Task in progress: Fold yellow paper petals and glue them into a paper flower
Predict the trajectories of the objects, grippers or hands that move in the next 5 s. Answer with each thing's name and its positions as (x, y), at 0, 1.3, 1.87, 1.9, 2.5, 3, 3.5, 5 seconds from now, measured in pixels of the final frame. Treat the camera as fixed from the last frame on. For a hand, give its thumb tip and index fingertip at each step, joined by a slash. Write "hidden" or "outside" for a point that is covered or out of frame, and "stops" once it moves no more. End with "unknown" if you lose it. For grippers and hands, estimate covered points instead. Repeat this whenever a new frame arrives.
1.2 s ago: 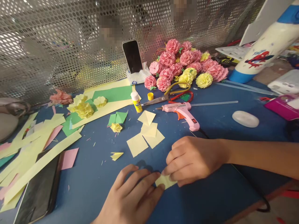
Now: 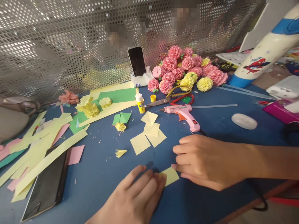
yellow paper square (petal): (169, 177) (166, 174) (167, 179) (167, 180) (168, 180) (168, 179) (166, 179) (161, 171)
left hand: (156, 196)/(167, 180) (168, 189)/(163, 162) (156, 172)/(161, 172) (157, 172)/(162, 176) (157, 189)/(167, 181) (156, 188)/(164, 181) (154, 195)/(156, 185) (149, 176)/(160, 171)
right hand: (183, 174)/(189, 174) (168, 165)/(164, 161) (167, 169)/(169, 170) (167, 170)/(169, 171) (176, 176)/(172, 175) (177, 185)/(166, 176) (178, 180)/(179, 167) (169, 164)/(164, 169)

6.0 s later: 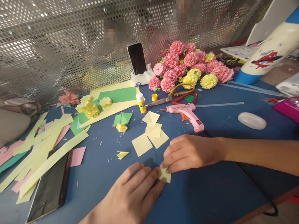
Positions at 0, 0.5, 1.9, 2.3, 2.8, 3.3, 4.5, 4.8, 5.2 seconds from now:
yellow paper square (petal): (165, 175) (163, 176) (162, 164) (164, 169) (164, 167) (166, 167) (166, 163) (167, 162) (170, 164)
left hand: (154, 196)/(165, 181) (152, 200)/(160, 184) (157, 196)/(165, 178) (161, 205)/(169, 186) (155, 182)/(164, 170) (157, 194)/(164, 178) (159, 184)/(164, 172) (160, 180)/(166, 166) (161, 185)/(170, 167)
right hand: (174, 170)/(169, 172) (175, 172)/(165, 167) (169, 172)/(171, 162) (166, 177)/(167, 166) (169, 171)/(168, 165) (169, 173)/(169, 166) (171, 160)/(173, 163) (175, 171)/(175, 163) (173, 181)/(171, 159)

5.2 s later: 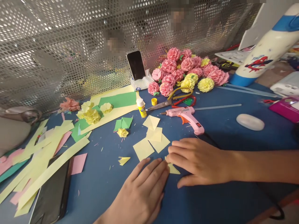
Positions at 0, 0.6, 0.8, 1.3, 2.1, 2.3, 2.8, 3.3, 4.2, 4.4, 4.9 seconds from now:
yellow paper square (petal): (173, 169) (169, 163) (170, 163) (170, 163) (170, 163) (170, 164) (168, 169) (172, 173) (171, 176) (171, 176) (171, 173)
left hand: (164, 191)/(172, 171) (163, 189)/(172, 170) (162, 188)/(172, 168) (160, 189)/(173, 170) (161, 190)/(175, 172) (156, 187)/(174, 171) (151, 174)/(163, 170) (160, 191)/(171, 178) (158, 191)/(166, 179) (161, 190)/(167, 176) (162, 194)/(169, 177)
right hand: (176, 186)/(173, 163) (177, 167)/(177, 164) (172, 161)/(175, 162) (170, 160)/(174, 161) (170, 159)/(172, 158) (172, 157)/(171, 156) (174, 170)/(178, 172) (175, 170)/(174, 163) (172, 169)/(174, 170) (172, 172)/(175, 171) (177, 177)/(187, 178)

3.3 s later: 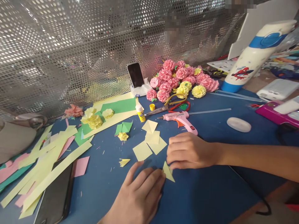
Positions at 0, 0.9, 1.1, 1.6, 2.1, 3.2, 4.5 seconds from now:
right hand: (171, 169)/(170, 163) (168, 168)/(171, 170) (168, 171)/(171, 171) (174, 176)/(182, 177) (167, 167)/(173, 168) (164, 163)/(166, 164) (171, 168)/(173, 167)

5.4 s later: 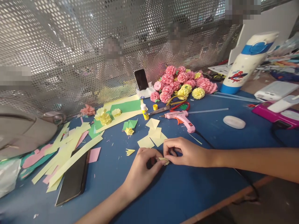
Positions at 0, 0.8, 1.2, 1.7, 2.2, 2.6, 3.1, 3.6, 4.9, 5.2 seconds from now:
yellow paper square (petal): (164, 161) (137, 171) (128, 166) stops
yellow paper square (petal): (146, 142) (146, 142) (146, 142) (146, 144) (157, 149) (167, 158) (167, 157) (170, 163) (166, 161) (166, 160)
left hand: (166, 160)/(165, 164) (141, 165)/(137, 174) (145, 143)/(143, 140) (147, 146)/(142, 140) (158, 148)/(155, 155) (164, 153)/(163, 158) (161, 158)/(159, 163) (167, 168)/(167, 166) (160, 174)/(166, 171) (162, 172)/(168, 166)
right hand: (168, 158)/(169, 159) (168, 149)/(170, 154) (169, 152)/(170, 156) (170, 154)/(170, 158) (169, 147)/(166, 145) (170, 155)/(174, 156) (173, 156)/(172, 156) (174, 160)/(178, 163) (169, 156)/(173, 156) (168, 155)/(173, 156)

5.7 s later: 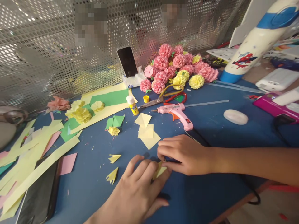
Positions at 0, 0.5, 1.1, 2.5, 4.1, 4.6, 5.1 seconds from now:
yellow paper square (petal): (160, 170) (159, 171) (166, 185) (159, 179) (159, 174) stops
left hand: (172, 202)/(171, 169) (147, 192)/(153, 186) (161, 178)/(157, 167) (150, 170)/(153, 177) unknown
right hand: (163, 164)/(166, 162) (165, 167)/(165, 168) (166, 174)/(163, 178) (165, 169)/(162, 173) (166, 178)/(167, 175) (166, 186)/(168, 170) (162, 181)/(166, 170)

